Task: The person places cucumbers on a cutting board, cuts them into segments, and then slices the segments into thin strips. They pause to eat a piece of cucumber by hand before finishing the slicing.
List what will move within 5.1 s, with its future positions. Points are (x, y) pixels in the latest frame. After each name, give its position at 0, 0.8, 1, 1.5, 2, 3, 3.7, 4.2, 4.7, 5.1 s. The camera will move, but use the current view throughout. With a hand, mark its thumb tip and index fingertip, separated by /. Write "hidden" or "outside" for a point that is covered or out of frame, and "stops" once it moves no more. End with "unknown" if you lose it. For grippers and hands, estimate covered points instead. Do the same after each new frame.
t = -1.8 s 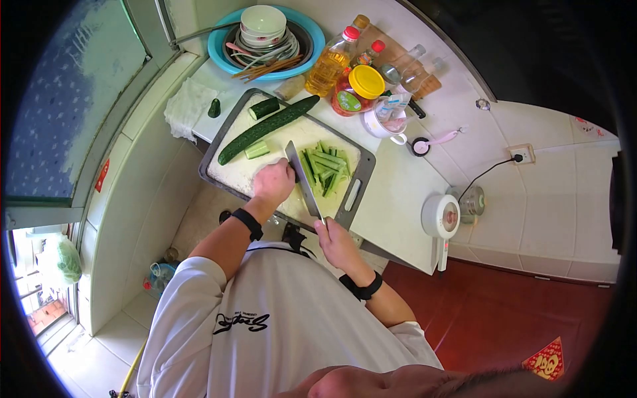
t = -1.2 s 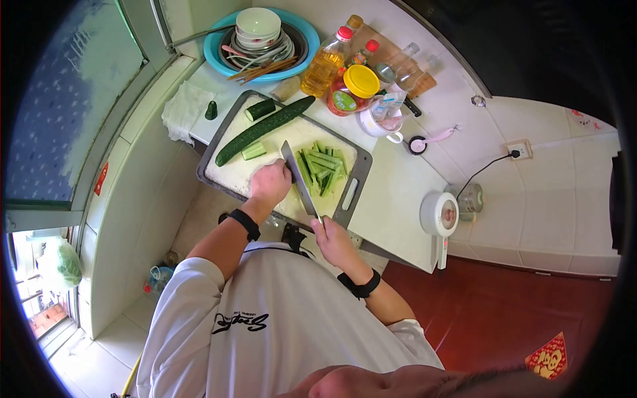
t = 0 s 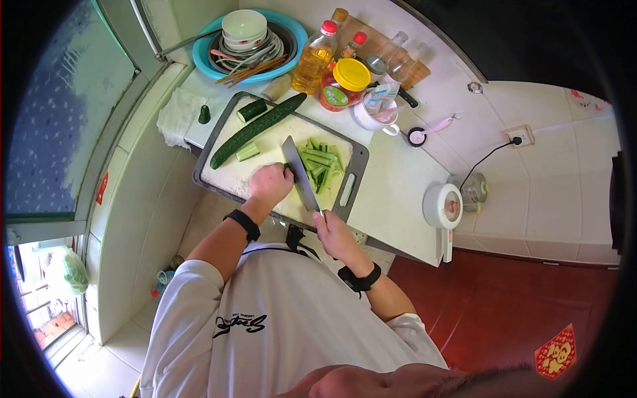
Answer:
steel kitchen knife: (303, 180) (297, 170) (300, 176) (295, 169) (299, 163) (316, 158) (324, 162) (304, 174) (300, 169) (295, 176)
left hand: (288, 170)/(280, 177) (287, 170)/(281, 175) (287, 170)/(281, 175) (286, 170)/(281, 175) (280, 174)/(271, 181) (302, 198)/(292, 195) (295, 190)/(295, 184) (279, 175)/(278, 169) (287, 174)/(279, 176) (285, 173)/(282, 177)
right hand: (314, 213)/(320, 223) (309, 202)/(314, 214) (312, 209)/(316, 222) (307, 203)/(312, 214) (311, 198)/(314, 209) (321, 194)/(322, 207) (328, 199)/(327, 213) (314, 211)/(320, 221) (312, 205)/(319, 212) (307, 212)/(317, 219)

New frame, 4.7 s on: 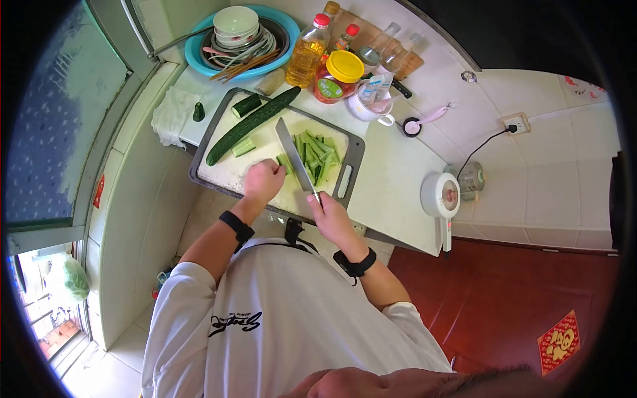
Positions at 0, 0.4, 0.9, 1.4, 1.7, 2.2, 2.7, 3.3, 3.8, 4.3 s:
pale split cucumber piece: (244, 146) (244, 146) (244, 146) (244, 146) (244, 146) (244, 146) (246, 146) (284, 164) (283, 161) (281, 159)
left hand: (283, 168)/(276, 170) (282, 166)/(278, 171) (281, 168)/(281, 175) (281, 166)/(281, 175) (287, 164)/(280, 170) (284, 166)/(279, 169) (250, 154)/(239, 151) (284, 165)/(276, 175) (285, 162)/(273, 156) (287, 160)/(275, 155)

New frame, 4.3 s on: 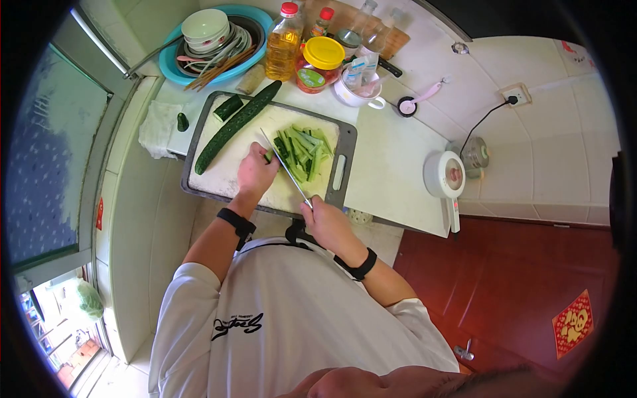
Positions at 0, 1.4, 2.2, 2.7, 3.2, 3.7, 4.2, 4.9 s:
steel kitchen knife: (287, 169) (284, 165) (279, 160) (279, 159) (276, 162) (275, 161) (281, 163) (280, 166)
left hand: (275, 158)/(263, 154) (270, 158)/(261, 153) (270, 160)/(264, 163) (268, 160)/(264, 162) (266, 161)/(263, 162) (266, 160)/(261, 163) stops
right hand: (302, 205)/(313, 209) (298, 199)/(310, 207) (294, 196)/(306, 204) (291, 193)/(302, 201) (290, 196)/(301, 202) (291, 192)/(301, 200) (297, 196)/(309, 205) (295, 199)/(307, 208)

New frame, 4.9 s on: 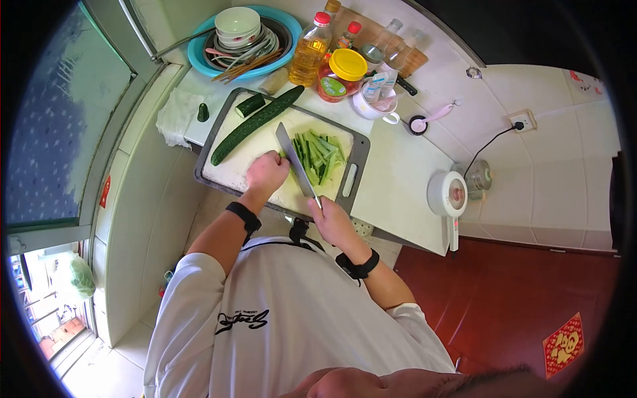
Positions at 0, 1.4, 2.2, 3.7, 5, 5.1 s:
short dark green cucumber segment: (251, 104) (251, 104) (251, 104) (251, 104) (259, 143) (269, 161)
left hand: (282, 158)/(276, 167) (277, 162)/(276, 171) (276, 161)/(274, 170) (277, 166)/(274, 170) (264, 145)/(252, 128) (273, 158)/(262, 145)

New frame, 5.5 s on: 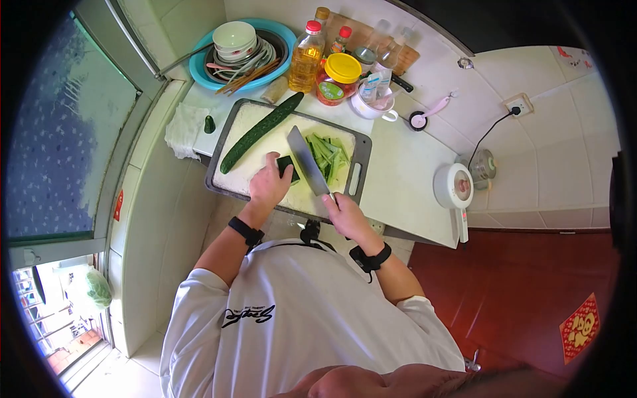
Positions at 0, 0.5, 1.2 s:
short dark green cucumber segment: (287, 169) (287, 170) (270, 160)
left hand: (291, 168)/(276, 157) (285, 168)/(273, 159) (276, 165)/(267, 146)

